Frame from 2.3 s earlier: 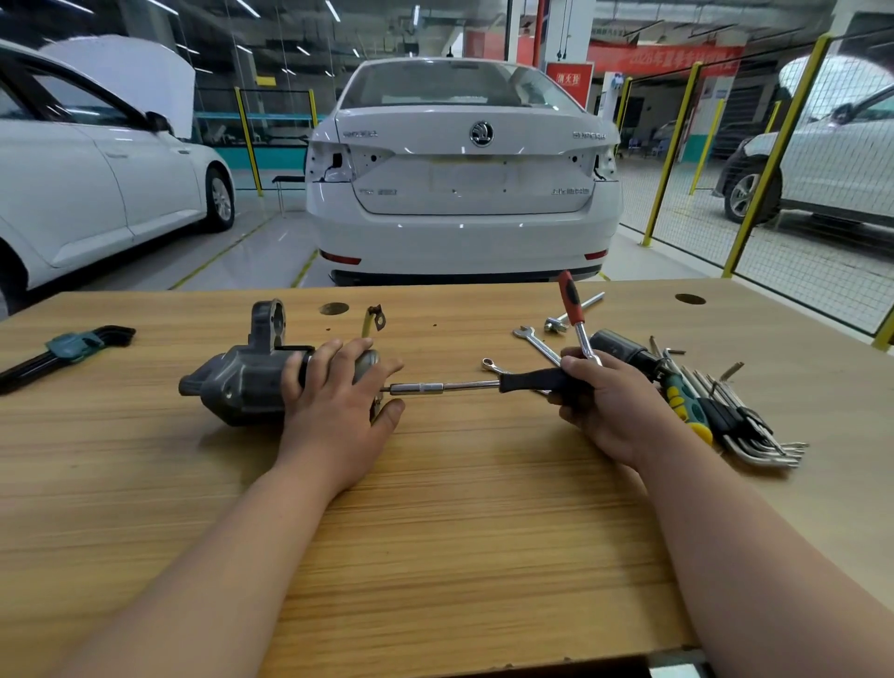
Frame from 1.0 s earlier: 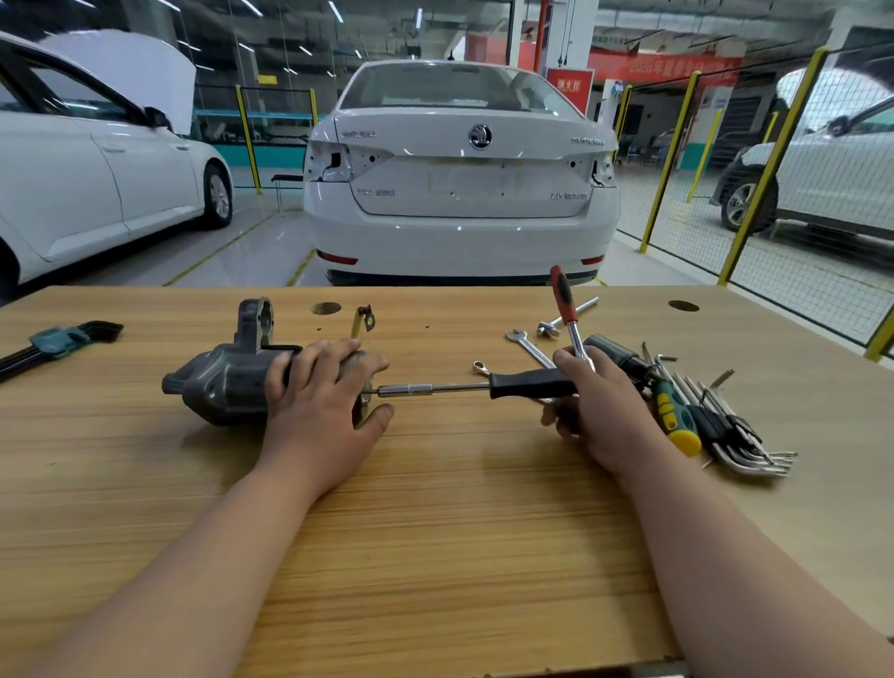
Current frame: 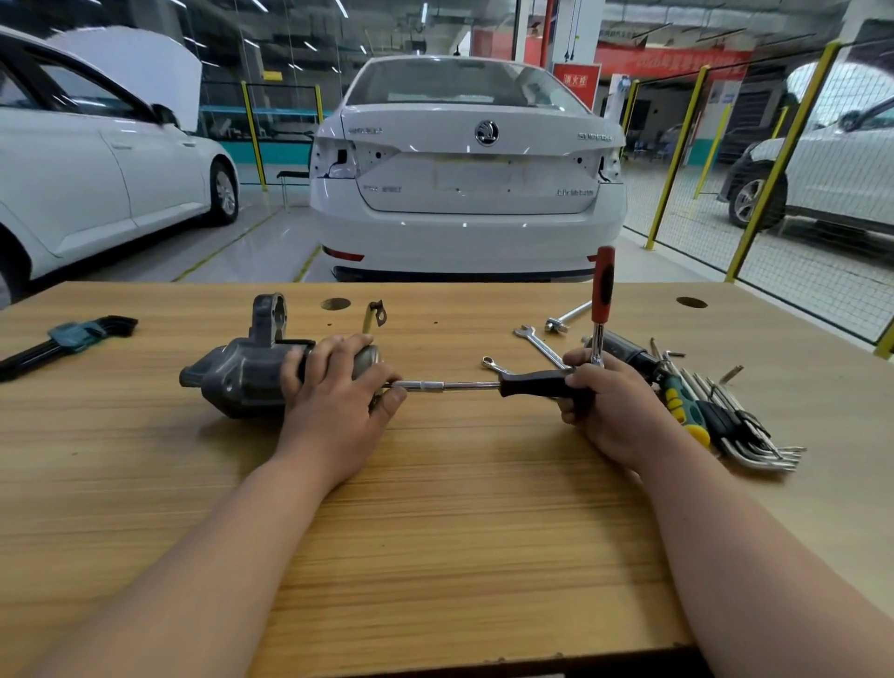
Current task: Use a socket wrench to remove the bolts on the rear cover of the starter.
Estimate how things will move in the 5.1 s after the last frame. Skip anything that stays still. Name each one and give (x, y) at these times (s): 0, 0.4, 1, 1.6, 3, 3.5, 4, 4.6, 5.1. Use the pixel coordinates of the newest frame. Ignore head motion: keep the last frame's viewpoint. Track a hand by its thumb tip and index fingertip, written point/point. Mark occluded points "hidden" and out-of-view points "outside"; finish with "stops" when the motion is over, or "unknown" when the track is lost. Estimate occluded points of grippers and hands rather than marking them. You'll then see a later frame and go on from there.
right hand: (563, 382)/(557, 361) (580, 356)/(560, 359) (578, 356)/(554, 357) (583, 391)/(557, 355) (584, 382)/(569, 369) (580, 384)/(565, 365) (583, 371)/(565, 366) (588, 385)/(560, 359) (580, 355)/(572, 374)

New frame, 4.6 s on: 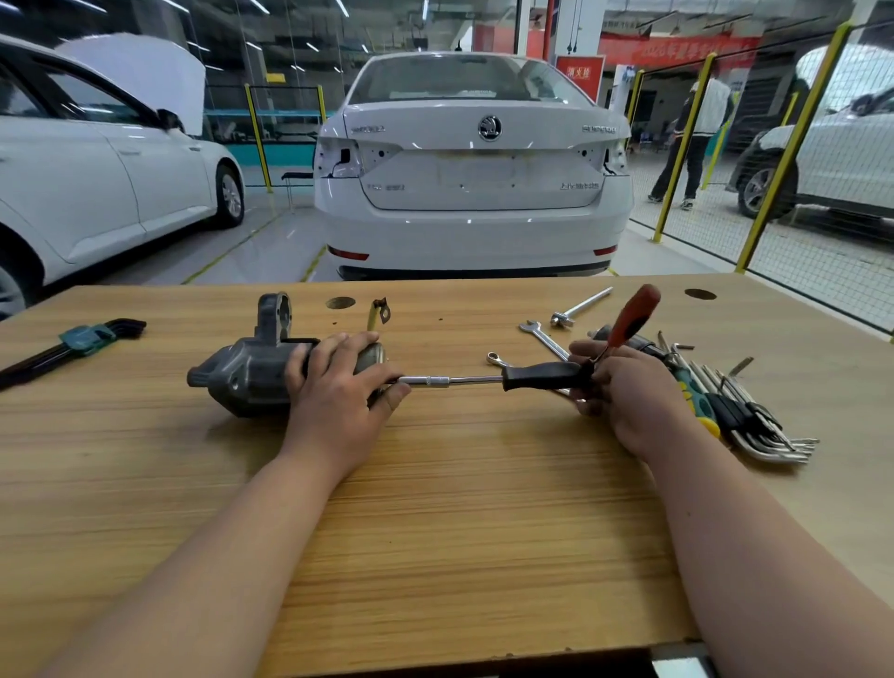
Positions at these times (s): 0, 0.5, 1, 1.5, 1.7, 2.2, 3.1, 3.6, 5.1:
right hand: (595, 379)/(566, 353) (587, 349)/(579, 368) (574, 384)/(564, 354) (585, 340)/(566, 363) (574, 338)/(558, 365) (573, 368)/(563, 355) (578, 338)/(568, 374) (577, 362)/(567, 340) (576, 336)/(566, 365)

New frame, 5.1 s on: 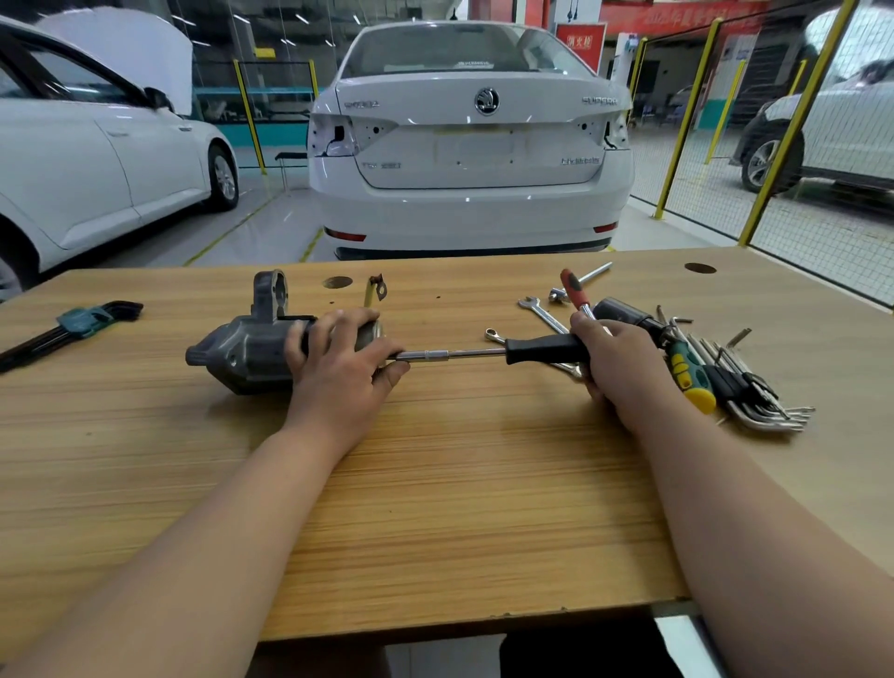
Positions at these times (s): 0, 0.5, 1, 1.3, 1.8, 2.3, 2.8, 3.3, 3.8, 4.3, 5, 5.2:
right hand: (573, 310)/(564, 339) (572, 339)/(568, 312) (562, 324)/(558, 329) (569, 330)/(560, 316) (565, 318)/(559, 332) (575, 310)/(564, 322) (566, 322)/(569, 307) (579, 301)/(561, 322) (575, 306)/(564, 334) (576, 326)/(563, 310) (595, 337)/(580, 339) (590, 338)/(569, 316)

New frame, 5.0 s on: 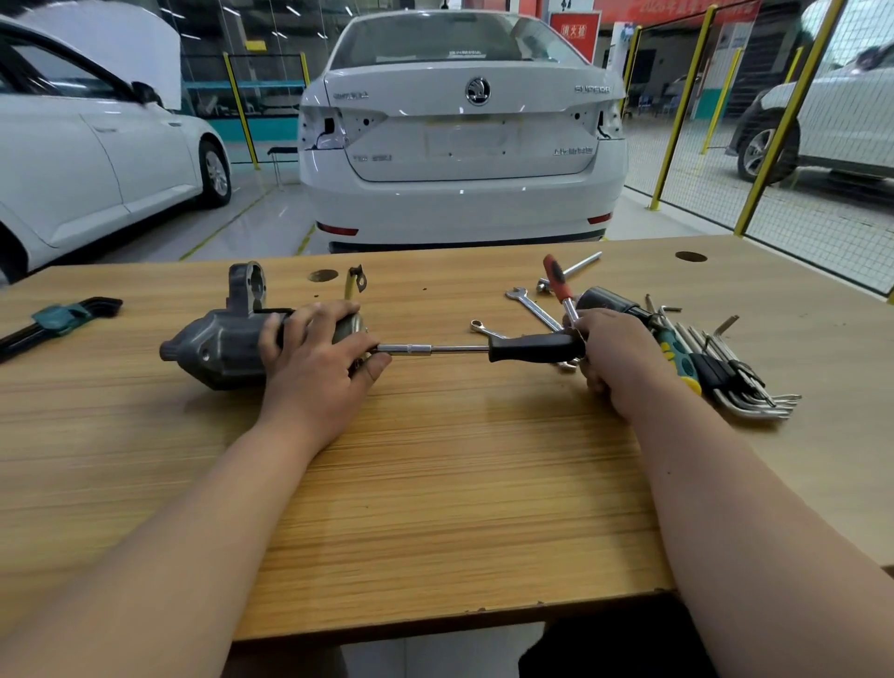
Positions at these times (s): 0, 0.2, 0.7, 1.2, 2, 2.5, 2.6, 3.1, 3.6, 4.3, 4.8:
left hand: (384, 350)/(377, 342) (386, 348)/(378, 344) (381, 347)/(378, 341) (387, 349)/(372, 316) (381, 351)/(381, 339) (388, 349)/(384, 338) (388, 353)/(380, 341) (388, 355)/(385, 346) stops
right hand: (580, 327)/(566, 328) (575, 327)/(553, 306) (579, 334)/(560, 309) (570, 315)/(557, 323) (575, 300)/(573, 323) (570, 319)/(555, 314) (571, 330)/(552, 311) (569, 318)/(559, 325) (565, 315)/(554, 323) (555, 320)/(555, 333) (562, 298)/(552, 332)

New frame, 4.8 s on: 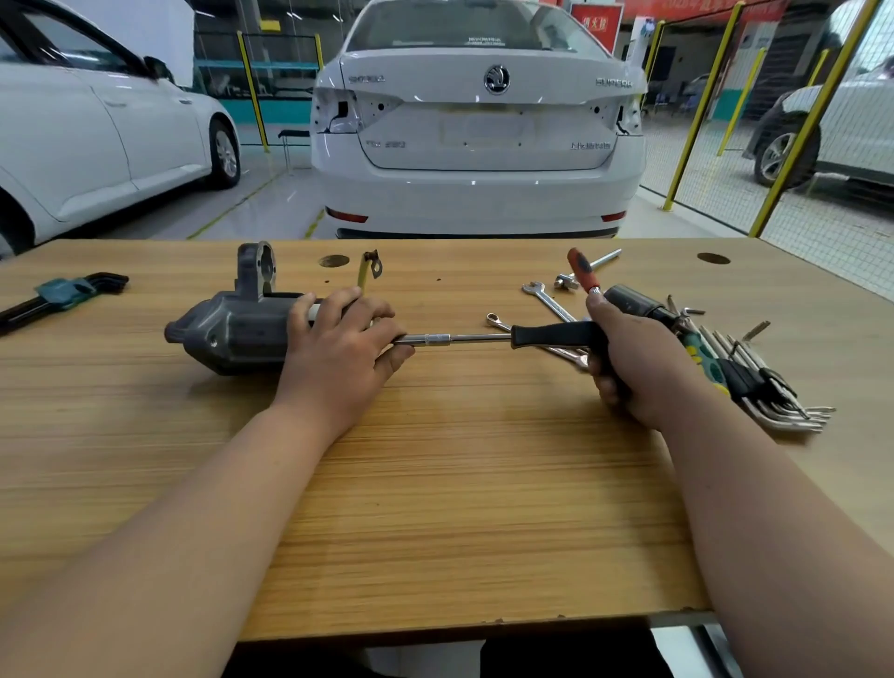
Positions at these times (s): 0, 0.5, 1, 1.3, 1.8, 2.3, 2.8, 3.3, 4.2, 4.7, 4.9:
left hand: (403, 347)/(398, 339) (409, 337)/(398, 338) (400, 352)/(395, 338) (407, 342)/(397, 338) (398, 352)/(394, 333) (414, 351)/(400, 326) (418, 339)/(405, 333) (412, 335)/(404, 331) (405, 359)/(374, 289) (412, 351)/(402, 320) (401, 343)/(401, 332)
right hand: (586, 294)/(573, 329) (576, 344)/(568, 308) (567, 312)/(570, 332) (587, 297)/(563, 339) (586, 299)/(574, 340) (573, 323)/(561, 330) (579, 296)/(563, 322) (571, 320)/(567, 311) (570, 307)/(565, 321) (578, 320)/(566, 309) (577, 294)/(568, 311)

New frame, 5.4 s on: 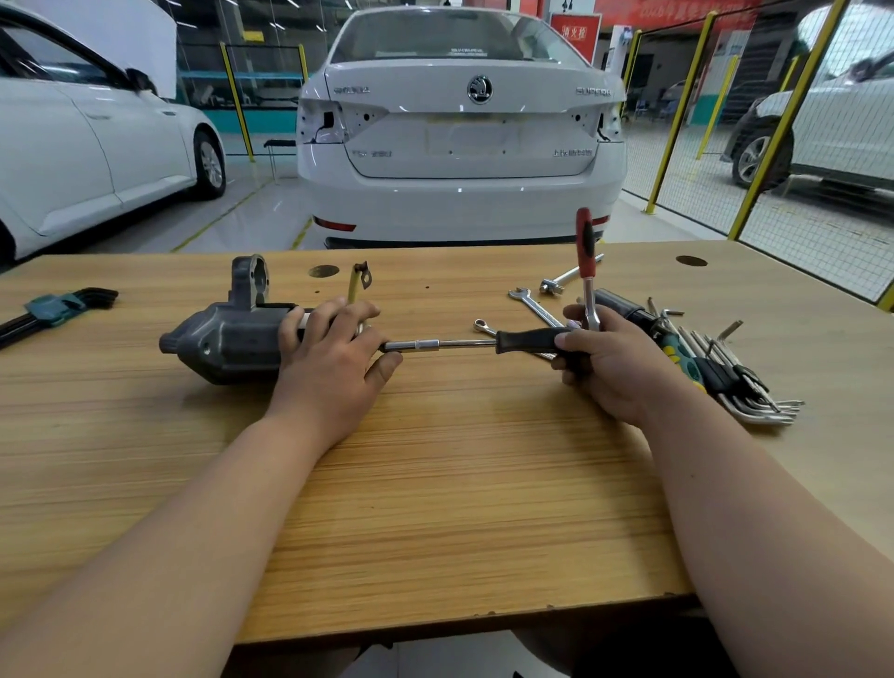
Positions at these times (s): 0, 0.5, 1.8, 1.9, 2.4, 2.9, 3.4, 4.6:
right hand: (551, 339)/(554, 318) (594, 300)/(560, 334) (581, 345)/(563, 321) (582, 345)/(561, 327) (583, 299)/(567, 333) (578, 334)/(561, 309) (583, 293)/(574, 334) (584, 325)/(579, 301)

